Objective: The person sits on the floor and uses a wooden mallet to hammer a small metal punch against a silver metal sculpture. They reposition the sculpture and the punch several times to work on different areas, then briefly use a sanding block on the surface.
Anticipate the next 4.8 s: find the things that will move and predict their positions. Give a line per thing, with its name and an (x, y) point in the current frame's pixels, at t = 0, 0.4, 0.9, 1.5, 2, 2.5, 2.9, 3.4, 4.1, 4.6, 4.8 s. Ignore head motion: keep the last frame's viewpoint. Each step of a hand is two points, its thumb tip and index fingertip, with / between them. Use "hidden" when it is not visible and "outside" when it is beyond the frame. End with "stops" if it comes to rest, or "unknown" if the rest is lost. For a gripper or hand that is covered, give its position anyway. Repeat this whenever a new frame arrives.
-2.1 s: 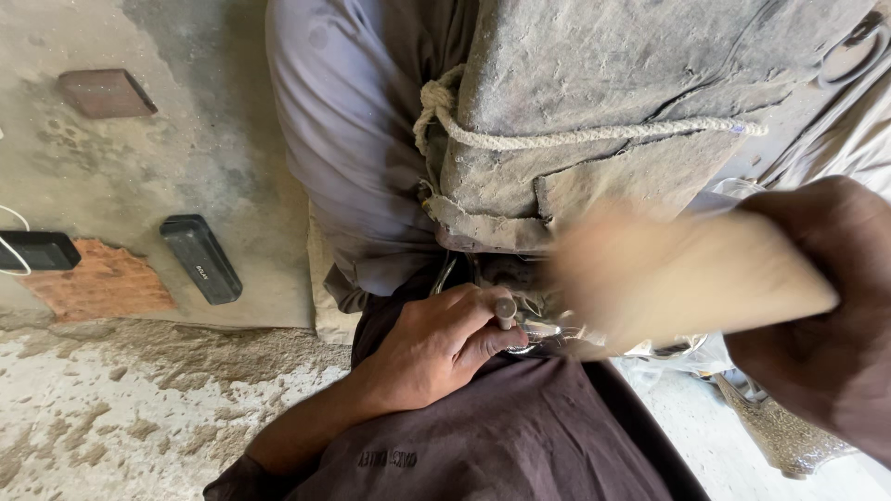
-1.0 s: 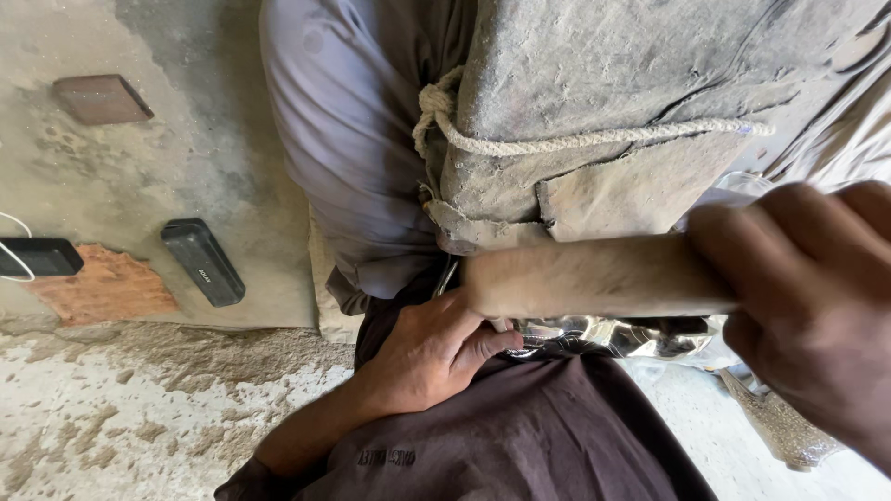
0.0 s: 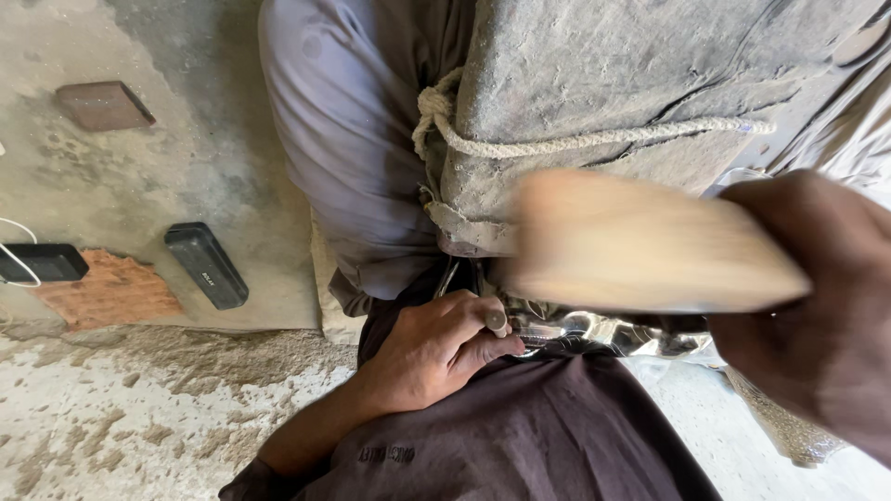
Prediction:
wooden mallet: (661, 250) (644, 319) (828, 425) (703, 380) (724, 399) (728, 374) (775, 394) (734, 392) (734, 382) (678, 380) (662, 374)
small metal punch: (497, 323) (551, 309) (616, 293) (636, 360) (630, 362) (633, 339) (622, 335) (618, 368) (608, 345) (600, 364) (588, 362)
left hand: (517, 350)/(501, 319) (510, 352)/(508, 313) (592, 341)/(603, 299) (602, 376)/(653, 358) (592, 375)/(645, 357) (595, 371)/(632, 339) (584, 367)/(610, 334) (576, 359)/(641, 363) (571, 371)/(615, 344) (561, 364)/(623, 364) (559, 369)/(605, 360)
right hand: (708, 266)/(702, 209) (732, 325)/(736, 271) (753, 425)/(801, 416) (689, 406)/(741, 400) (657, 411)/(699, 395) (670, 402)/(711, 383) (690, 423)/(732, 394) (658, 391)/(679, 380) (691, 395)/(736, 394) (683, 394)/(717, 391) (686, 393)/(713, 391)

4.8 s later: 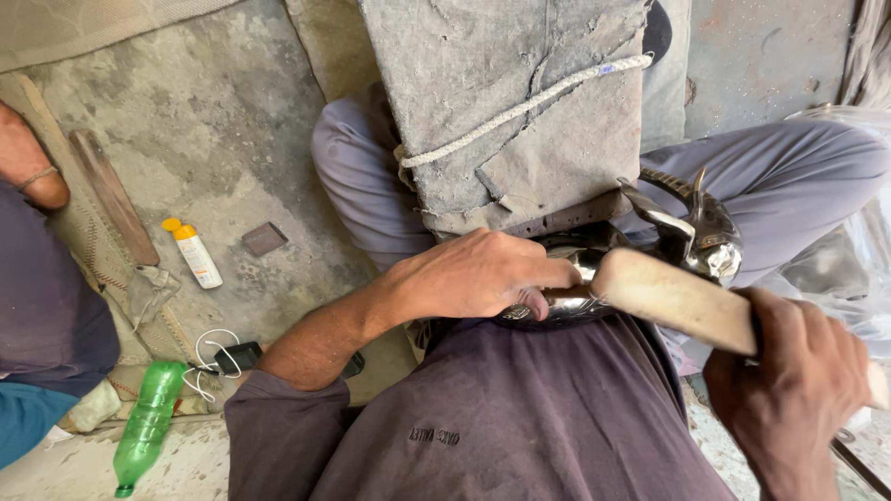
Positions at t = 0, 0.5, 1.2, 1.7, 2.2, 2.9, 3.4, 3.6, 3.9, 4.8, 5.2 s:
wooden mallet: (696, 309) (746, 268) (658, 291) (638, 284) (790, 254) (694, 268) (736, 268) (707, 273) (682, 286) (710, 268) (673, 273)
small metal punch: (565, 292) (551, 269) (534, 292) (500, 287) (579, 235) (574, 250) (579, 248) (576, 251) (574, 256) (573, 252) (563, 258)
left hand: (544, 307)/(576, 284) (540, 307)/(553, 263) (528, 315)/(541, 287) (514, 302)/(521, 280) (569, 279)/(566, 239) (573, 281)/(578, 237) (570, 283)/(580, 242) (571, 286)/(578, 244) (569, 288)/(572, 249) (561, 284)/(579, 243) (560, 287)/(561, 254)
right hand: (738, 324)/(757, 307) (732, 306)/(781, 280) (739, 316)/(739, 279) (726, 297)/(726, 258) (750, 316)/(802, 269) (761, 315)/(798, 253) (767, 314)/(817, 262) (767, 326)/(805, 270) (758, 347)/(770, 286) (754, 335)/(784, 266) (746, 327)/(758, 271)

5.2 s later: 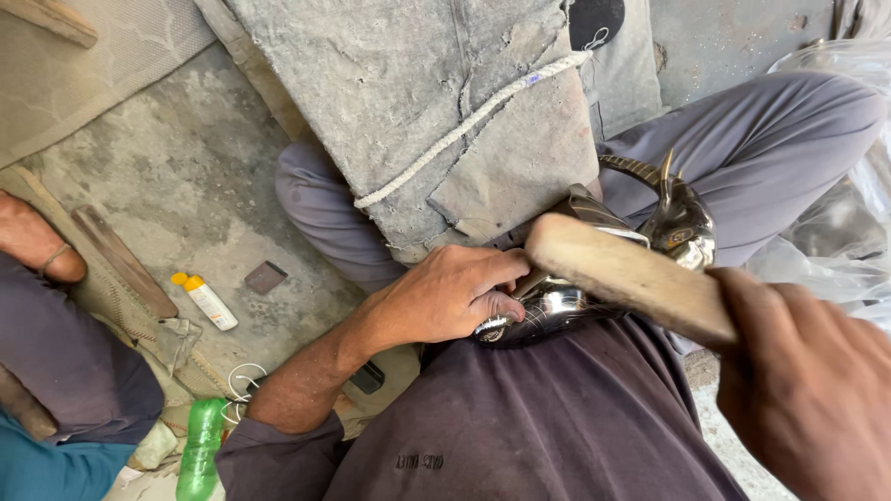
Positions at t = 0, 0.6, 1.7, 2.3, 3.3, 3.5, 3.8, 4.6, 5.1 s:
wooden mallet: (643, 281) (710, 260) (624, 267) (624, 268) (625, 260) (631, 254) (574, 262) (629, 173) (522, 252)
small metal punch: (528, 283) (534, 277) (523, 284) (518, 283) (509, 279) (505, 280) (496, 288) (487, 282) (489, 294)
left hand: (528, 313)/(525, 279) (525, 315)/(529, 271) (520, 315)/(525, 275) (517, 321)/(522, 276) (505, 321)/(511, 266) (501, 322)/(505, 270) (498, 316)/(499, 280) (495, 317)/(489, 272) (501, 317)/(484, 295)
right hand: (723, 330)/(727, 272) (712, 310)/(761, 245) (698, 307)/(712, 242) (712, 305)/(722, 245) (690, 291)/(695, 232) (678, 276)/(682, 224) (705, 280)/(657, 218) (695, 236)/(649, 183) (669, 234)/(620, 193)

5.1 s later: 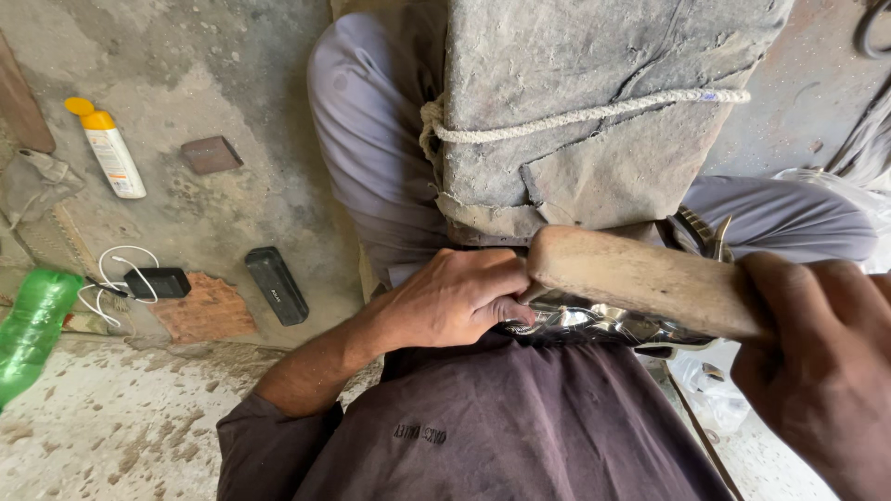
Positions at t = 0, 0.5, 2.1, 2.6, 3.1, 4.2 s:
wooden mallet: (654, 285) (673, 289) (571, 247) stops
small metal punch: (530, 292) (525, 287) (482, 222) (464, 23) (512, 59) (539, 303)
silver metal animal sculpture: (613, 317) (613, 317) (788, 395) outside outside (691, 59)
brown sanding block: (210, 154) (210, 154) (210, 154) (210, 154) (210, 154) (521, 234)
left hand: (534, 319)/(527, 292) (527, 318)/(526, 289) (479, 261)/(503, 268) (507, 70)/(508, 80) (518, 104)/(527, 108) (497, 257)/(528, 248)
right hand: (769, 315)/(752, 262) (747, 311)/(745, 261) outside unknown

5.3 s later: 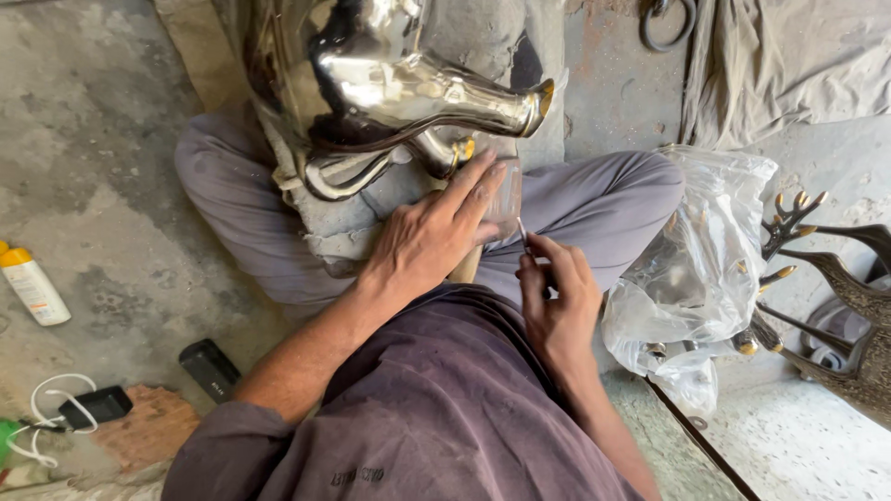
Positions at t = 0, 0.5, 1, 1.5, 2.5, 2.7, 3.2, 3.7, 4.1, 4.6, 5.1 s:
small metal punch: (526, 244) (517, 238) (516, 231) (510, 210) (511, 208) (515, 215) (513, 227) (515, 206) (516, 201) (519, 228) (514, 192)
brown sanding block: (501, 195) (505, 212) (510, 220) (509, 208) (517, 198) (519, 198) (521, 199) (523, 194) stops
left hand: (494, 234)/(494, 166) (496, 245)/(489, 187) (497, 238)/(485, 183) (494, 228)/(480, 175) (494, 229)/(477, 195) (493, 228)/(476, 196) (490, 227)/(477, 198) (480, 220)/(480, 198) (482, 219)/(480, 199) (485, 218)/(484, 196) (477, 218)/(479, 197)
right hand: (529, 258)/(532, 235) (520, 257)/(522, 234) (522, 247)/(524, 230) (519, 227)/(519, 214) (520, 223)/(518, 215) (520, 223)/(517, 214) (519, 222)/(517, 216) (518, 222)/(516, 217) (525, 223)/(521, 218) stops

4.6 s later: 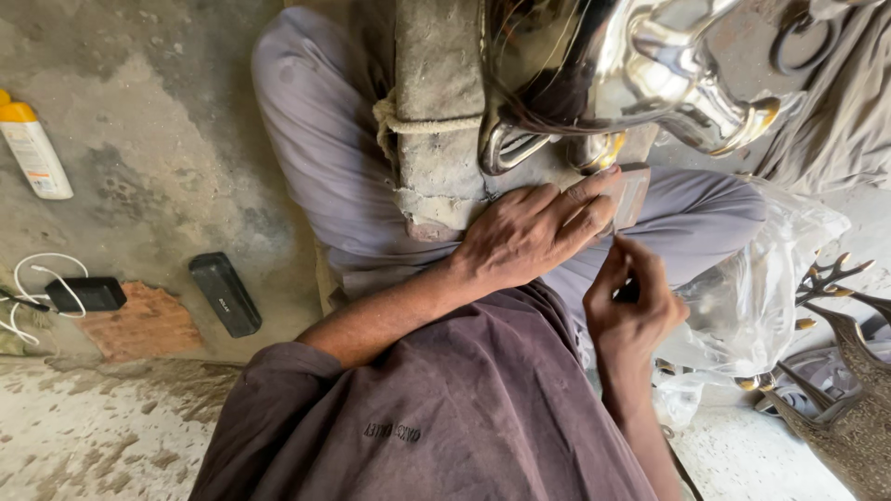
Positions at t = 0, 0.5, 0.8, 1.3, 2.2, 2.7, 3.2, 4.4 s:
small metal punch: (617, 239) (627, 203) (628, 207) (615, 241) (609, 244) (621, 221) (618, 238) (631, 195)
right hand: (626, 230)/(625, 226) (630, 231)/(626, 228) (624, 234)/(623, 231) (623, 235)/(629, 228) (607, 266)/(621, 246) (624, 241)/(627, 229) (628, 235)/(628, 228) (628, 228)/(628, 219)

